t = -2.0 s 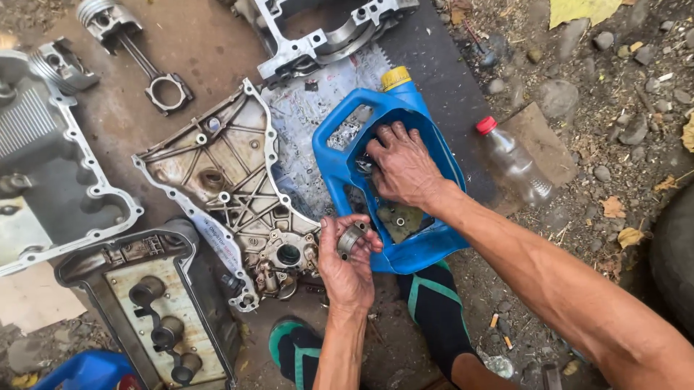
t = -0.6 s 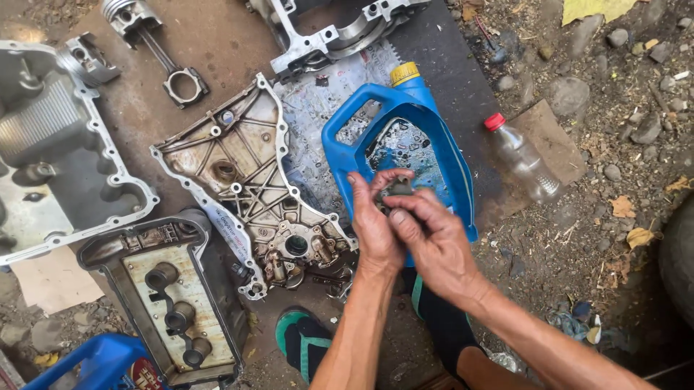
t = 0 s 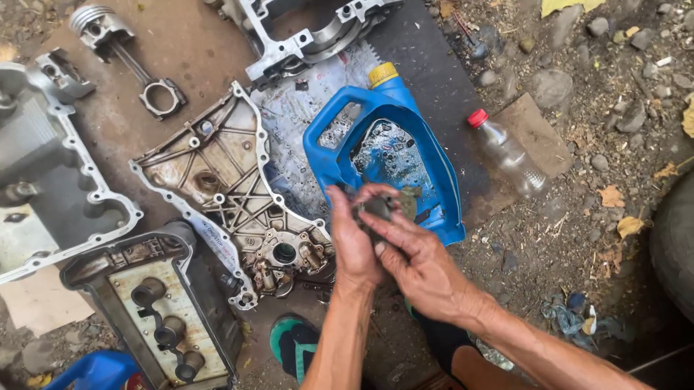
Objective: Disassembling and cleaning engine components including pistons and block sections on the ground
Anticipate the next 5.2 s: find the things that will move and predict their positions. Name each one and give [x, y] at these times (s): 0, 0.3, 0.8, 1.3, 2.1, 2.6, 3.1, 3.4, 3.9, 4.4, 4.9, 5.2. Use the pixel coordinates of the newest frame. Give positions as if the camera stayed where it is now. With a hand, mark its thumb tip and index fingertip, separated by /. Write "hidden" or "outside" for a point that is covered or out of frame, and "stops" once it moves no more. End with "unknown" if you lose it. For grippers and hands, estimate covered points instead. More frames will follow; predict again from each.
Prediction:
small curved metal bearing cap: [374, 209] [366, 207] [360, 211] [367, 213] [356, 220] [360, 227] [360, 224] [351, 219] [364, 219] [362, 222] [350, 223] [353, 222]
dark piece of sandpaper: [376, 210] [372, 210] [371, 208] [360, 212] [362, 218] [355, 228] [353, 223] [356, 225] [370, 222] [362, 222] [355, 220] [353, 221]
left hand: [325, 192]/[391, 196] [316, 201]/[384, 195] [325, 206]/[379, 201] [307, 199]/[381, 196] [303, 210]/[367, 198] [305, 211]/[376, 209] [308, 214]/[371, 214] [294, 210]/[365, 206] [313, 208]/[380, 201] [310, 207]/[377, 206] [296, 208]/[367, 203] [301, 212]/[368, 205]
right hand: [373, 248]/[352, 216] [388, 253]/[354, 221] [388, 240]/[365, 198] [371, 250]/[338, 222] [377, 251]/[347, 222] [371, 261]/[345, 234] [370, 264]/[338, 231] [369, 267]/[340, 237] [379, 250]/[353, 224] [369, 260]/[349, 231] [370, 244]/[339, 222] [363, 253]/[341, 230]

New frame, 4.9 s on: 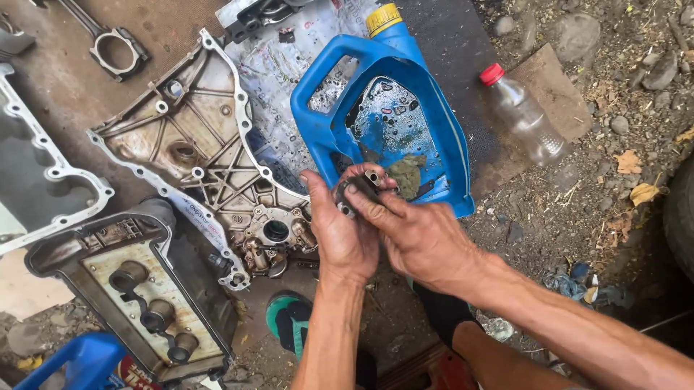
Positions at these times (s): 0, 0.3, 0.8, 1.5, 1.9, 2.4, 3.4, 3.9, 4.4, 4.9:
small curved metal bearing cap: [356, 192] [359, 190] [359, 191] [332, 205] [336, 220] [355, 223] [340, 220] [328, 232] [337, 229] [346, 226]
dark piece of sandpaper: [362, 188] [359, 189] [360, 188] [394, 159] [354, 199] [375, 190] [385, 218] [380, 220] [375, 215] [393, 209]
left hand: [293, 175]/[375, 168] [298, 179]/[376, 169] [301, 172]/[378, 170] [283, 187]/[350, 163] [293, 196]/[346, 178] [342, 194]/[381, 177] [295, 209]/[375, 187] [269, 211]/[355, 212] [294, 211]/[376, 220] [295, 203]/[380, 209]
right hand: [379, 216]/[343, 191] [371, 225]/[346, 200] [373, 224]/[338, 197] [402, 166]/[379, 166] [347, 216]/[349, 182] [355, 192]/[360, 168] [377, 227]/[373, 222] [366, 236]/[359, 208] [362, 217]/[356, 204] [376, 218]/[367, 205]

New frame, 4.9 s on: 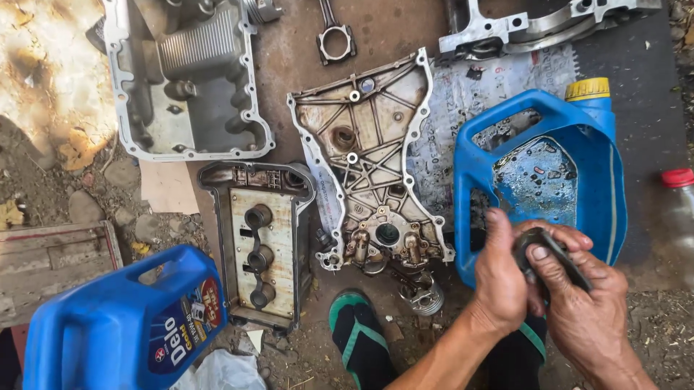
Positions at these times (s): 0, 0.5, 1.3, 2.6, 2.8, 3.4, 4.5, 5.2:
small curved metal bearing cap: [524, 249] [515, 245] [499, 238] [547, 242] [551, 242] [539, 225] [527, 227] [485, 218]
dark piece of sandpaper: [557, 258] [569, 247] [614, 262] [561, 253] [567, 253] [555, 234] [549, 235] [550, 237]
left hand: [483, 210]/[568, 249] [507, 208]/[591, 249] [458, 199]/[541, 238] [505, 213]/[567, 203] [510, 211]/[566, 192] [497, 199]/[541, 175] [485, 199]/[518, 173] [454, 194]/[490, 187]
right hand: [536, 258]/[528, 244] [547, 246]/[544, 243] [585, 265]/[588, 264] [538, 260]/[536, 272] [541, 256]/[536, 262] [534, 233]/[532, 233] [530, 232]/[538, 258] [531, 250]/[543, 261]

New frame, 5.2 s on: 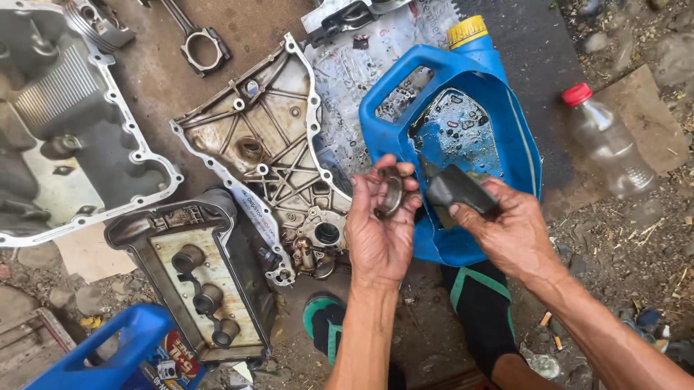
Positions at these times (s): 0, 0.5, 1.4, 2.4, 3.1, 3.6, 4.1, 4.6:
small curved metal bearing cap: [390, 193] [402, 194] [403, 194] [427, 175] [493, 188] [519, 202] [517, 205] [504, 185]
dark piece of sandpaper: [460, 191] [478, 195] [474, 198] hidden hidden hidden hidden hidden
clear plastic bottle with red cap: [609, 141] [609, 141] [609, 141] [609, 141] [628, 245] [607, 244] [606, 249] [603, 200]
left hand: [352, 178]/[388, 158] [422, 198]/[409, 165] [375, 182]/[412, 159] [428, 183]/[424, 149] [488, 190]/[493, 165] [532, 210]/[535, 184] [515, 207]/[522, 182] [517, 196]/[523, 161]
right hand: [445, 208]/[458, 217] [469, 218]/[475, 206] [485, 198]/[487, 178] [480, 218]/[487, 204] [650, 278]/[653, 226] [634, 265]/[618, 220] [657, 288]/[632, 237] [634, 227]/[613, 183]

